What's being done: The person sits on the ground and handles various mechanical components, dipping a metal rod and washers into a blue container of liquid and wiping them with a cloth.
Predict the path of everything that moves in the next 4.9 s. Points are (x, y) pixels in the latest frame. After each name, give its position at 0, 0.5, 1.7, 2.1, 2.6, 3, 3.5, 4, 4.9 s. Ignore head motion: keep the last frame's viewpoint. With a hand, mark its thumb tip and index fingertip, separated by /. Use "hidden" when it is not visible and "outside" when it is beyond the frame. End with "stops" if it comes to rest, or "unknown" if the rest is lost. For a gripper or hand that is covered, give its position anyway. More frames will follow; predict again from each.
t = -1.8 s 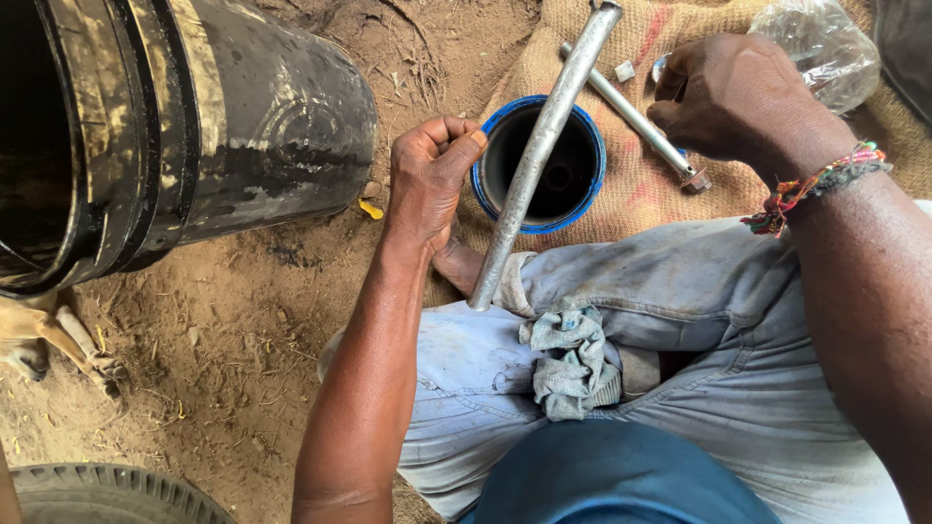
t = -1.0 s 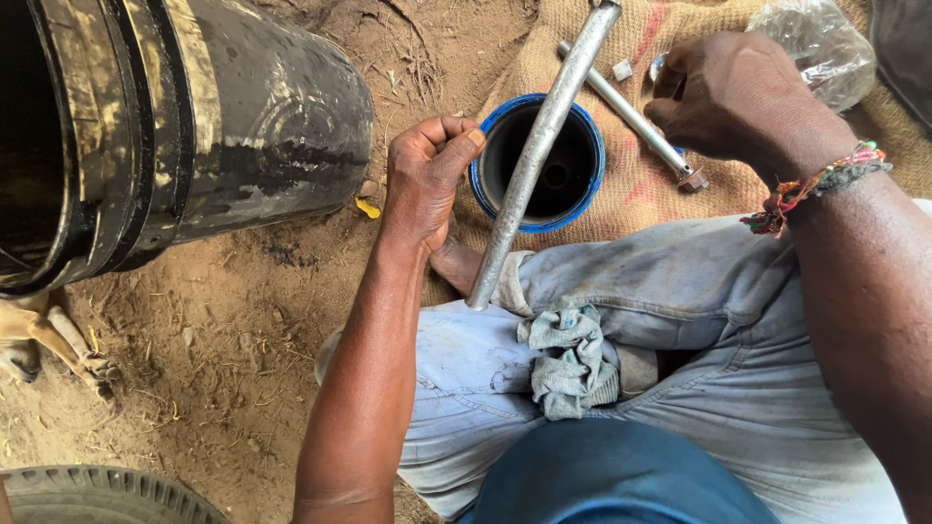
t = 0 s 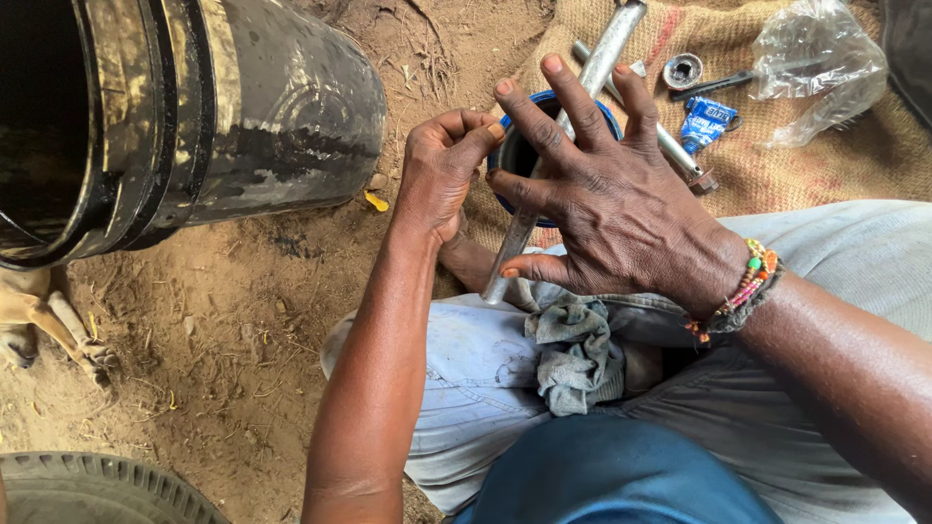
left hand: (497, 129)/(500, 127) (497, 127)/(500, 122) (497, 129)/(500, 127) (493, 133)/(498, 130) (488, 135)/(490, 126) (475, 137)/(482, 131) (474, 161)/(477, 159) (480, 162)/(482, 155) (485, 160)/(484, 156)
right hand: (500, 272)/(497, 184) (501, 259)/(503, 175) (507, 233)/(502, 178) (501, 244)/(501, 179) (639, 109)/(651, 71) (627, 120)/(634, 101) (620, 123)/(628, 108) (616, 127)/(622, 113) (619, 125)/(625, 115)

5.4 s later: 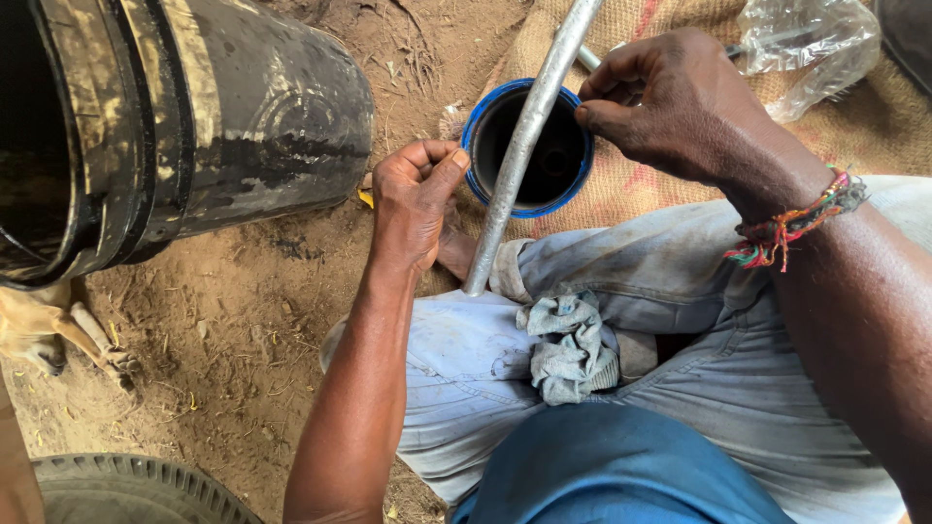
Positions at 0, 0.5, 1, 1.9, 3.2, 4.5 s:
left hand: (464, 157)/(464, 155) (462, 158)/(464, 155) (458, 163)/(464, 154) (476, 188)/(470, 156) (470, 188)/(468, 160) (463, 136)/(465, 131)

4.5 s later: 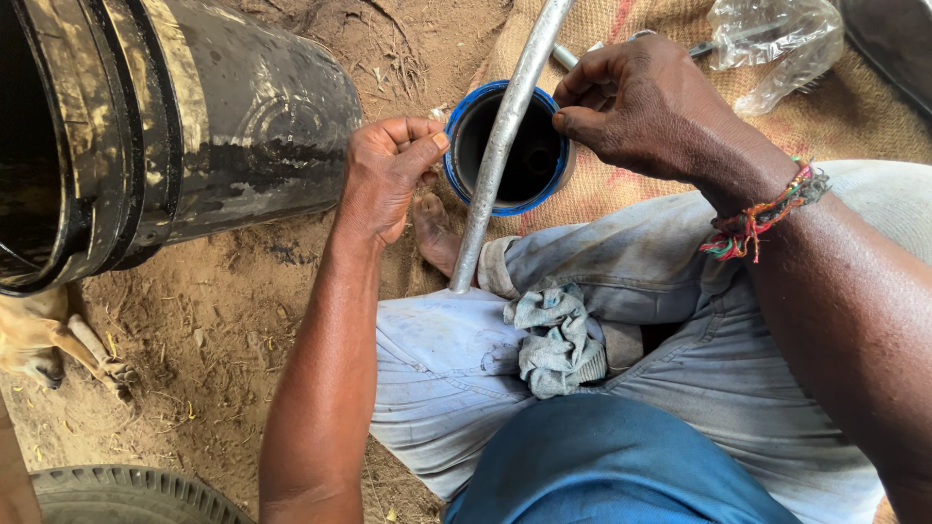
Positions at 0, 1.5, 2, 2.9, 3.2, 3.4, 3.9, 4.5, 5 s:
left hand: (443, 139)/(445, 134) (444, 132)/(449, 134) (455, 101)/(458, 106) (459, 103)/(460, 105) (460, 107)/(463, 106) (452, 106)/(459, 111) (443, 134)/(448, 144) (447, 137)/(452, 140) (452, 142)/(458, 140)

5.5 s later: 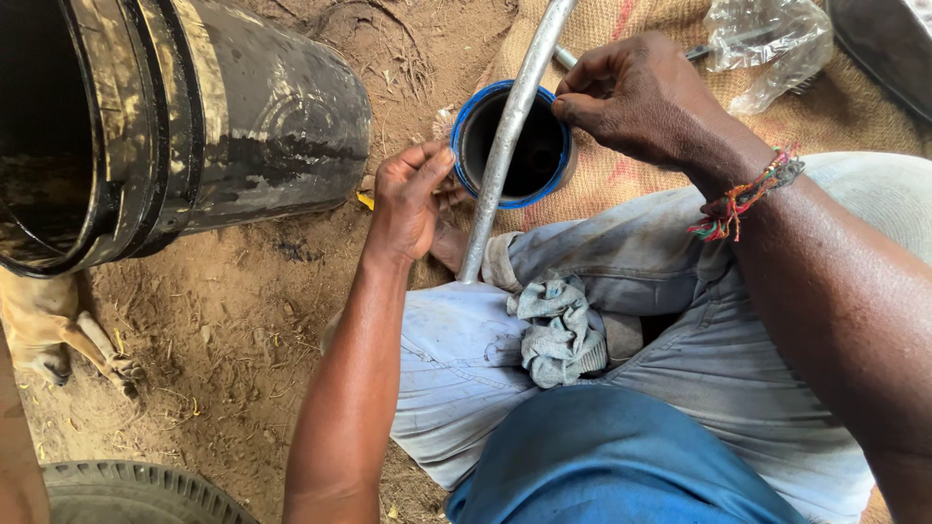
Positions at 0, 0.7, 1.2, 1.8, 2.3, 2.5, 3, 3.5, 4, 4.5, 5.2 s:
left hand: (446, 154)/(458, 149) (456, 167)/(465, 156) (457, 169)/(465, 156) (470, 190)/(466, 154) (471, 191)/(465, 153) (472, 190)/(465, 153) (467, 189)/(465, 154) (481, 84)/(485, 81) (509, 81)/(509, 81) stops
right hand: (562, 106)/(569, 98) (562, 103)/(572, 96) (566, 107)/(575, 98) (565, 107)/(573, 97) (567, 105)/(575, 95) (566, 106)/(575, 97) (567, 105)/(576, 98) (565, 97)/(573, 93) (556, 91)/(574, 96) (550, 88)/(570, 92) (548, 87)/(572, 98)

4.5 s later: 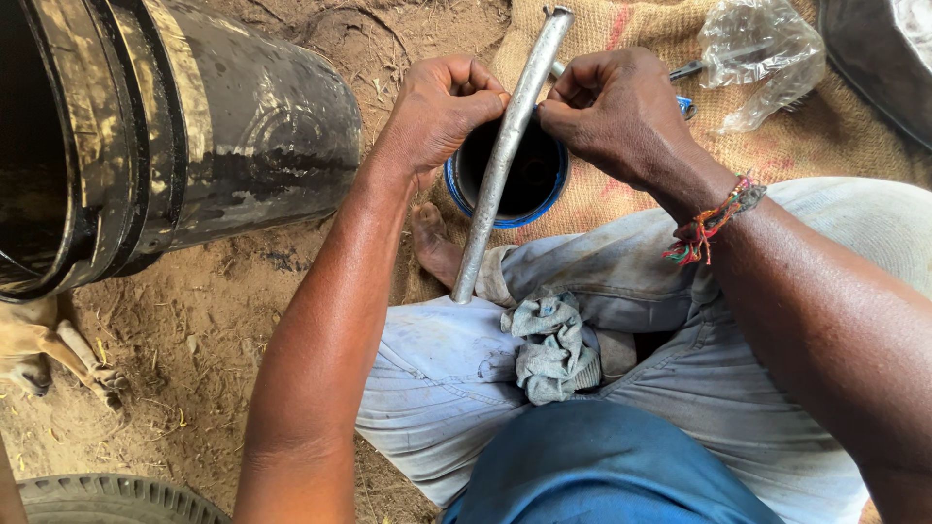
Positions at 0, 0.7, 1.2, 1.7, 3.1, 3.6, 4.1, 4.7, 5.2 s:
grey-blue cloth rag: (552, 346) (552, 346) (552, 346) (552, 346) (552, 346) (539, 345) (525, 405) (535, 392) (470, 419)
left hand: (506, 102)/(502, 102) (503, 103)/(500, 101) (477, 99)/(482, 93) (433, 140)/(436, 140) (426, 400)/(439, 368) (385, 409)/(437, 365) (494, 455)/(484, 452) (518, 498)/(492, 485) (493, 464)/(454, 449)
right hand: (541, 111)/(561, 115) (539, 110)/(563, 121) (539, 111)/(561, 124) (545, 103)/(555, 115) (521, 421)/(501, 347) (554, 393)/(529, 373) (502, 433)/(485, 427) (517, 429)/(498, 386) (489, 507)/(463, 432)

